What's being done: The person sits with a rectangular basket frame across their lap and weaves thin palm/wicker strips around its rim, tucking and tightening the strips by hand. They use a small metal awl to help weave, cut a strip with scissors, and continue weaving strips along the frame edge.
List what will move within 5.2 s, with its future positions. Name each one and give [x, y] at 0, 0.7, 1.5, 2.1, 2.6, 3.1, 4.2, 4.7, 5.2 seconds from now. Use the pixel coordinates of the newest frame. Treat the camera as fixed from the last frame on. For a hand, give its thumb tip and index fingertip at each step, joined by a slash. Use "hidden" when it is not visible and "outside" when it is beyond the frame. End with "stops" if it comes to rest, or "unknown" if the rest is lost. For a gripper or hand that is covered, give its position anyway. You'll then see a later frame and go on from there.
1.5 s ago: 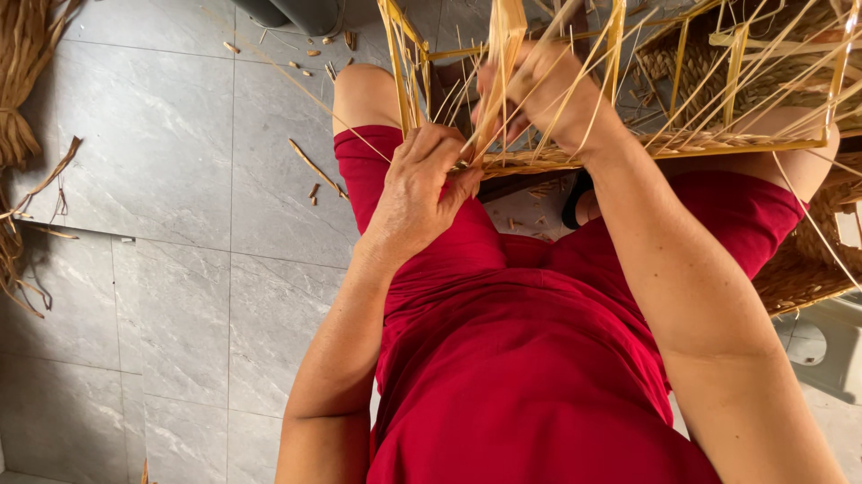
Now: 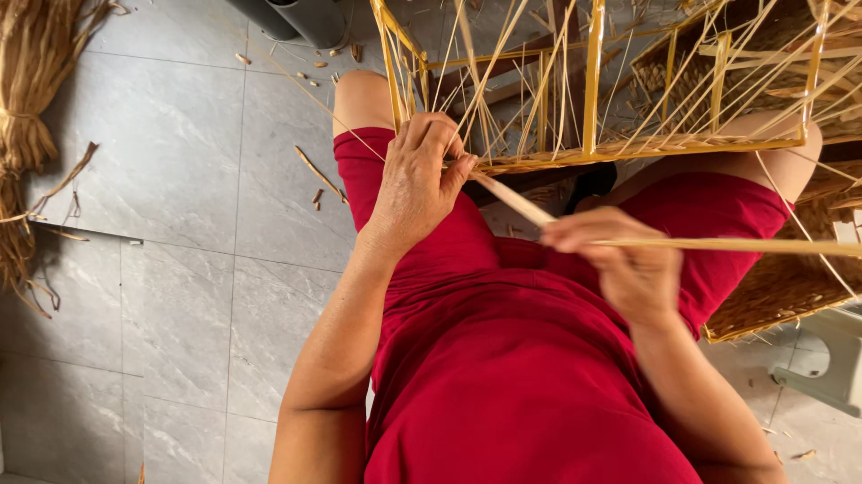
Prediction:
wide flat palm strip: [599, 241] [529, 61] [498, 55] [492, 55] [517, 64] [497, 73] [492, 110] [486, 115] [538, 253]
left hand: [470, 159]/[455, 154] [483, 178]/[465, 165] [476, 128]/[469, 129] [474, 135]/[474, 130] [485, 184]/[474, 167] [483, 176]/[462, 165] [466, 155]/[455, 156] [472, 152]/[459, 155] [480, 153]/[465, 153]
right hand: [589, 240]/[571, 244] [485, 103]/[459, 89] [520, 68]/[497, 29] [508, 69]/[484, 62] outside/[552, 24] [517, 17]/[519, 49] [592, 221]/[566, 236] [481, 182]/[476, 206] [623, 267]/[604, 255]

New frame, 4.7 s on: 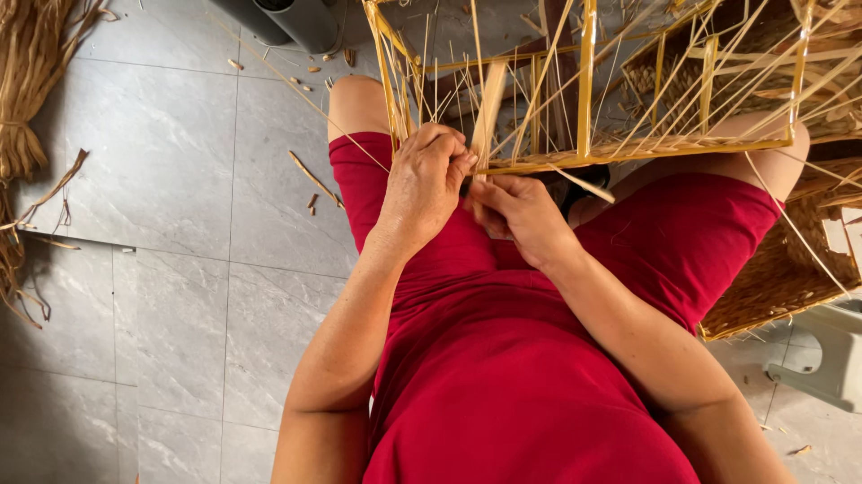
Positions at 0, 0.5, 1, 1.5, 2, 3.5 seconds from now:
wide flat palm strip: [486, 121] [539, 256] [574, 242] [555, 258] [564, 276] [655, 179]
left hand: [472, 157]/[460, 160] [481, 158]/[465, 159] [478, 173]/[475, 164] [476, 162]/[464, 161] [475, 166]/[477, 157] [483, 161]/[470, 146]
right hand: [481, 186]/[477, 210] [622, 269]/[603, 257] [583, 257]/[577, 289] [594, 246]/[554, 268] [501, 167]/[500, 152] [627, 61]/[617, 52]

